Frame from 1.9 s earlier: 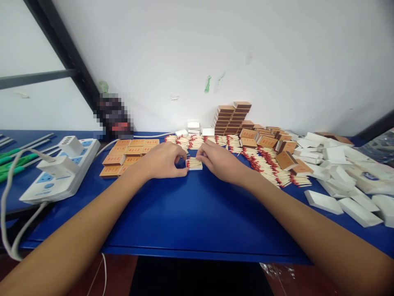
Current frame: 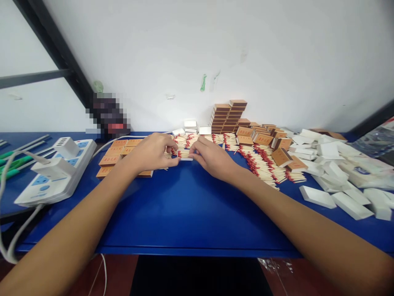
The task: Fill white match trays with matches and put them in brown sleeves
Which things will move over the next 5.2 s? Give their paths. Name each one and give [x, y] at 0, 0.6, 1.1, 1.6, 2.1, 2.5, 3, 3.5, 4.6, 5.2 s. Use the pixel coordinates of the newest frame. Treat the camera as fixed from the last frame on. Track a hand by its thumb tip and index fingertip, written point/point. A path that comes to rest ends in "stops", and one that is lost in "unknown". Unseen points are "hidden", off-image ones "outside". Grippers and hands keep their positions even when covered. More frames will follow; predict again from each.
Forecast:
white match tray: [184, 154] [177, 143] [178, 143] [178, 143] [179, 144] [180, 148] [179, 145] [188, 156] [193, 164] [192, 163]
small bunch of red-tipped matches: hidden hidden hidden hidden [185, 158] [192, 157] [190, 157] [192, 150] [192, 161] hidden
left hand: [177, 159]/[177, 154] [168, 146]/[166, 142] [170, 146]/[168, 142] [169, 147]/[167, 142] [170, 149]/[168, 145] [172, 153]/[169, 152] [171, 150]/[168, 147] [180, 159]/[179, 155] [184, 167]/[185, 162] [183, 167]/[184, 163]
right hand: [191, 154]/[191, 156] [188, 157]/[181, 156] [188, 157]/[181, 156] [188, 157]/[182, 155] [188, 157]/[188, 158] [198, 155]/[200, 157] [192, 156]/[193, 157] [199, 150]/[201, 153] [199, 159]/[189, 163] [201, 160]/[191, 165]

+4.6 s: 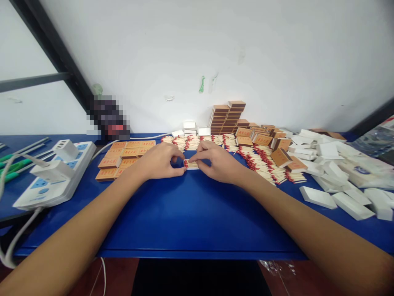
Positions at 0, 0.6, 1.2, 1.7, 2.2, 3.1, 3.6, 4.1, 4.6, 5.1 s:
white match tray: [192, 165] [191, 165] [191, 165] [191, 166] [191, 164] [192, 160] [195, 155] [194, 157] hidden hidden
brown matchbox sleeve: [244, 141] [244, 141] [244, 141] [244, 141] [243, 140] [243, 137] [213, 154] [208, 154] [197, 154] [196, 158]
left hand: [184, 169]/[184, 164] [183, 168]/[183, 164] [183, 169]/[183, 164] [183, 169]/[183, 165] [182, 169]/[182, 164] [183, 166]/[183, 162] [186, 161]/[187, 156] [186, 163]/[188, 158] [196, 164]/[191, 153] [197, 166]/[193, 156]
right hand: [199, 161]/[188, 165] [200, 161]/[190, 166] [198, 159]/[191, 162] [192, 161]/[193, 162] [215, 137]/[215, 142] [239, 142]/[241, 139] [212, 162]/[209, 156] [209, 161]/[203, 153] [202, 158]/[192, 149] [205, 160]/[189, 153]

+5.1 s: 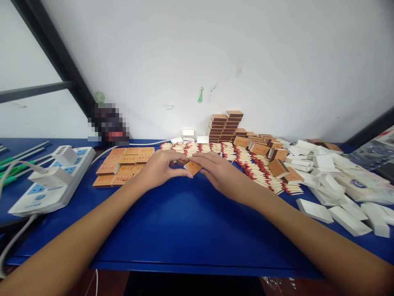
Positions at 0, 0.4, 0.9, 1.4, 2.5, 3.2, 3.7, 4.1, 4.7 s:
brown matchbox sleeve: [193, 168] [192, 170] [195, 166] [147, 159] [141, 153] hidden hidden hidden [143, 156]
white match tray: [177, 141] [177, 141] [177, 141] [177, 141] [177, 141] [177, 141] [177, 137] [173, 134] [195, 181]
left hand: [195, 175]/[190, 164] [196, 178]/[186, 170] [193, 174]/[191, 167] [149, 165]/[146, 152] [154, 152]/[151, 146] [173, 143]/[172, 143] [173, 142]/[172, 142] [168, 137]/[167, 138] [190, 186]/[198, 179]
right hand: [202, 169]/[187, 162] [201, 171]/[185, 165] [201, 170]/[189, 164] [205, 162]/[200, 152] [209, 158]/[207, 157] [212, 156]/[211, 157] [212, 156]/[211, 157] [212, 156]/[211, 157] [201, 158]/[199, 159]

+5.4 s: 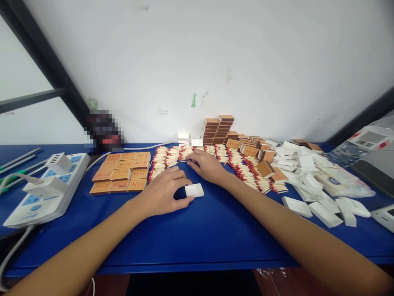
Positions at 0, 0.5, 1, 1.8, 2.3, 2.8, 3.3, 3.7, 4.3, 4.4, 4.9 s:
white match tray: [194, 191] [187, 183] [184, 180] [161, 156] [161, 156] [175, 169] [182, 178] [178, 173] stops
red-tipped match: hidden [187, 166] [184, 180] hidden hidden hidden hidden hidden hidden hidden hidden
small bunch of red-tipped matches: hidden hidden hidden hidden [158, 180] [189, 171] [184, 176] [194, 173] stops
left hand: [192, 197]/[192, 189] [185, 189]/[183, 181] [184, 186]/[179, 181] [160, 162]/[155, 157] [160, 163]/[155, 157] [173, 176]/[168, 170] [179, 184]/[176, 177] [175, 180]/[172, 173] stops
right hand: [189, 162]/[186, 162] [192, 163]/[193, 165] [190, 176]/[191, 178] [163, 185]/[165, 184] [161, 182]/[165, 183] [196, 171]/[197, 174] [191, 175]/[193, 177] [200, 172]/[204, 176] stops

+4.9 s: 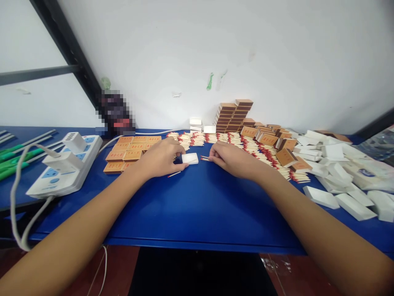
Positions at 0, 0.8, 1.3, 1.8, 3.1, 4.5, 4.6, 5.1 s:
white match tray: [190, 159] [192, 158] [195, 161] [188, 149] [188, 154] [180, 142] stops
small bunch of red-tipped matches: [206, 158] [198, 156] [195, 159] hidden hidden hidden hidden hidden
left hand: [188, 164]/[184, 158] [189, 163]/[188, 157] [192, 167]/[189, 159] [185, 157]/[183, 148] [188, 160]/[186, 151] [177, 147]/[175, 139] [176, 147]/[174, 140] [179, 150]/[177, 141]
right hand: [212, 158]/[214, 161] [206, 156]/[207, 161] [202, 158]/[203, 160] [209, 154]/[211, 155] [194, 153]/[195, 153] [176, 170]/[170, 167] [176, 170]/[170, 167] [177, 170]/[178, 172]

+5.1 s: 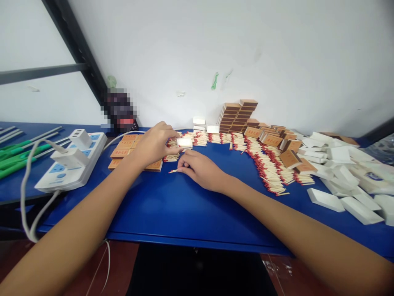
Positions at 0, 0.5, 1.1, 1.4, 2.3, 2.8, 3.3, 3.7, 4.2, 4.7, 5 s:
white match tray: [185, 143] [187, 148] [194, 153] [193, 153] [183, 136] [185, 140] [185, 140] [191, 149] [188, 147] [186, 141] [186, 143]
red-tipped match: [174, 171] [190, 161] [194, 154] hidden hidden hidden hidden hidden hidden hidden hidden
small bunch of red-tipped matches: hidden hidden hidden hidden [175, 167] [177, 168] [177, 167] [192, 149] hidden hidden hidden
left hand: [182, 148]/[180, 140] [184, 154]/[183, 146] [192, 159]/[191, 150] [192, 159]/[192, 150] [178, 142]/[175, 138] [180, 146]/[178, 140] [180, 146]/[180, 140] [185, 155]/[186, 146] [185, 153]/[185, 143] [181, 147]/[181, 140] [182, 147]/[181, 140]
right hand: [180, 168]/[180, 171] [197, 156]/[196, 160] [200, 153]/[199, 154] [199, 152]/[198, 154] [180, 165]/[179, 166] [184, 166]/[185, 169] [180, 167]/[182, 170] [201, 148]/[200, 151] [193, 153]/[191, 155] [179, 169]/[179, 171] [178, 169]/[179, 170]

